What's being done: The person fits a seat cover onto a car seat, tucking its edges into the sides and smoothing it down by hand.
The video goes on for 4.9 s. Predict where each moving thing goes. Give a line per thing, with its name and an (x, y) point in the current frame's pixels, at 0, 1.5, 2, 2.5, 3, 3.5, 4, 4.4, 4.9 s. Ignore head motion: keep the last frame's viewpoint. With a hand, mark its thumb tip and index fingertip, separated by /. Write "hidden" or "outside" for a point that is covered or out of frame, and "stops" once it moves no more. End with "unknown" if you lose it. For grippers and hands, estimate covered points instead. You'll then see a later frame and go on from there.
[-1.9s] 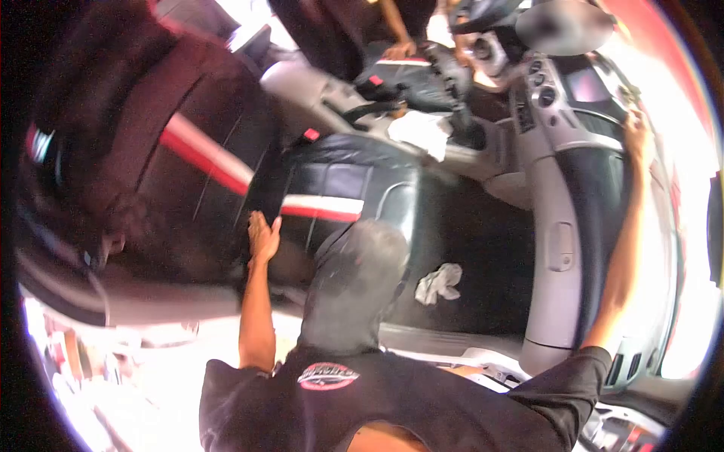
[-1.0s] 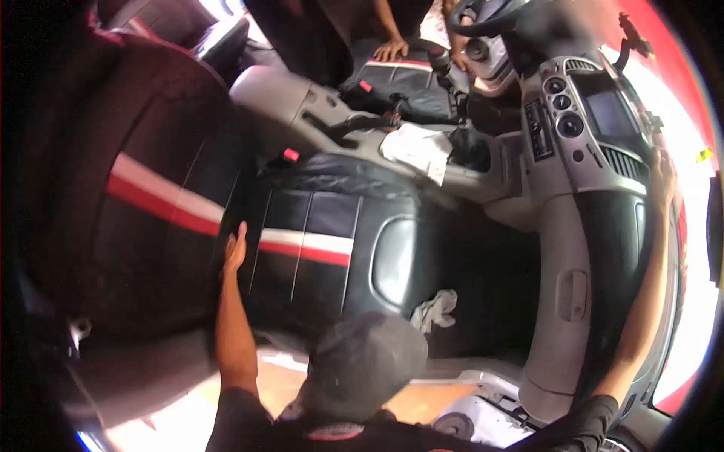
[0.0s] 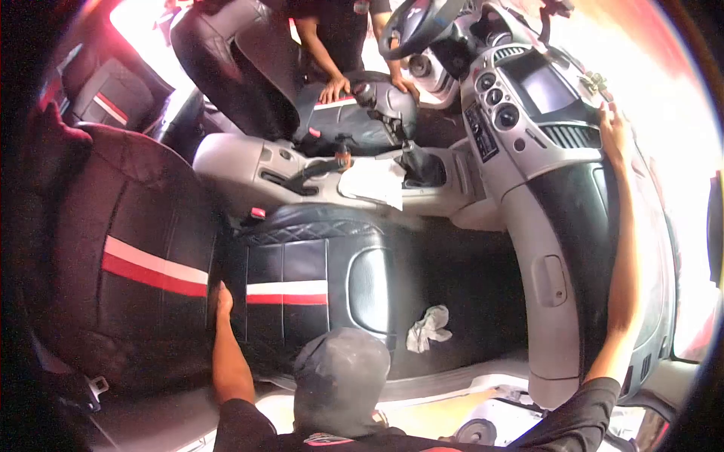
left hand: (220, 279)/(219, 286) (235, 313)/(217, 316) (227, 304)/(218, 313) (222, 294)/(221, 303) (221, 289)/(219, 293) (228, 298)/(217, 301) (243, 335)/(221, 335) (236, 320)/(218, 332) (240, 313)/(224, 330)
right hand: (602, 102)/(606, 102) (596, 104)/(599, 107) (597, 104)/(602, 106) (598, 106)/(604, 110) (597, 103)/(603, 104) (599, 108)/(604, 111) (597, 98)/(600, 99) (598, 99)/(603, 96) (598, 98)/(600, 88)

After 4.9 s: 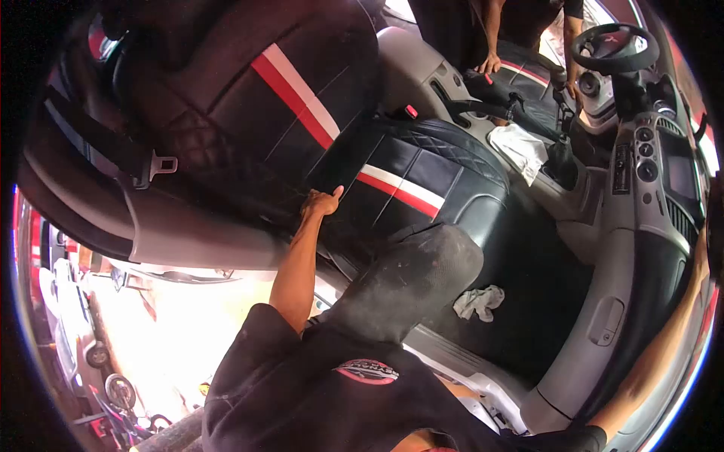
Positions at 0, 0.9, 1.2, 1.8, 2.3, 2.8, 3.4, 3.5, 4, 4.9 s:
left hand: (343, 185)/(313, 192) (332, 178)/(309, 188) (334, 173)/(315, 183) (332, 164)/(322, 168) (329, 165)/(317, 176) (324, 167)/(317, 178) (319, 171)/(316, 181) (317, 172)/(314, 181) (318, 171)/(316, 176) (321, 181)/(313, 183)

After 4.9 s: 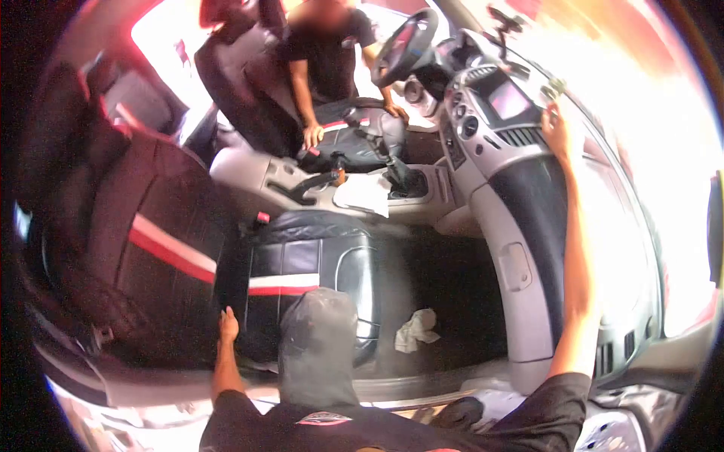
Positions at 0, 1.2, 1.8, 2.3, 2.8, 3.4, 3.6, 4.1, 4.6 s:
left hand: (228, 307)/(225, 311) (296, 284)/(299, 275) (249, 260)/(236, 251) (257, 243)/(244, 235) (307, 216)/(290, 208) (273, 264)/(266, 246) (249, 278)/(234, 270) (251, 246)/(245, 232) (245, 331)/(240, 345)

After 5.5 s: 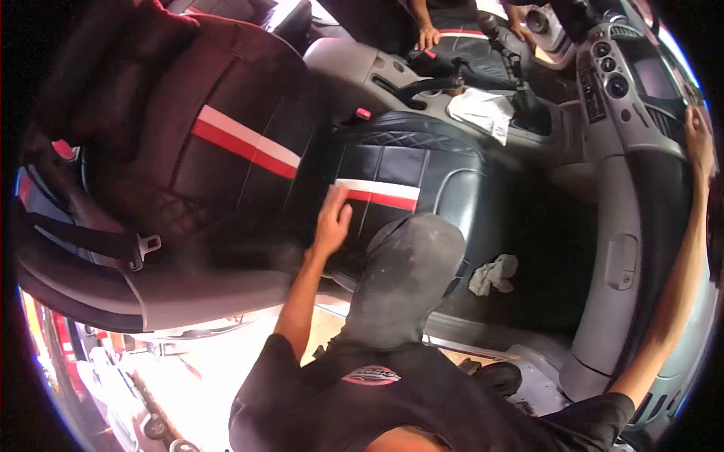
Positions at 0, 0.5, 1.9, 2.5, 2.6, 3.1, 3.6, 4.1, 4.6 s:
left hand: (351, 210)/(344, 186) (365, 173)/(347, 153) (334, 177)/(333, 166) (351, 138)/(350, 119) (353, 138)/(346, 122) (319, 207)/(302, 197) (327, 203)/(313, 190) (361, 161)/(341, 149) (364, 129)/(341, 123)

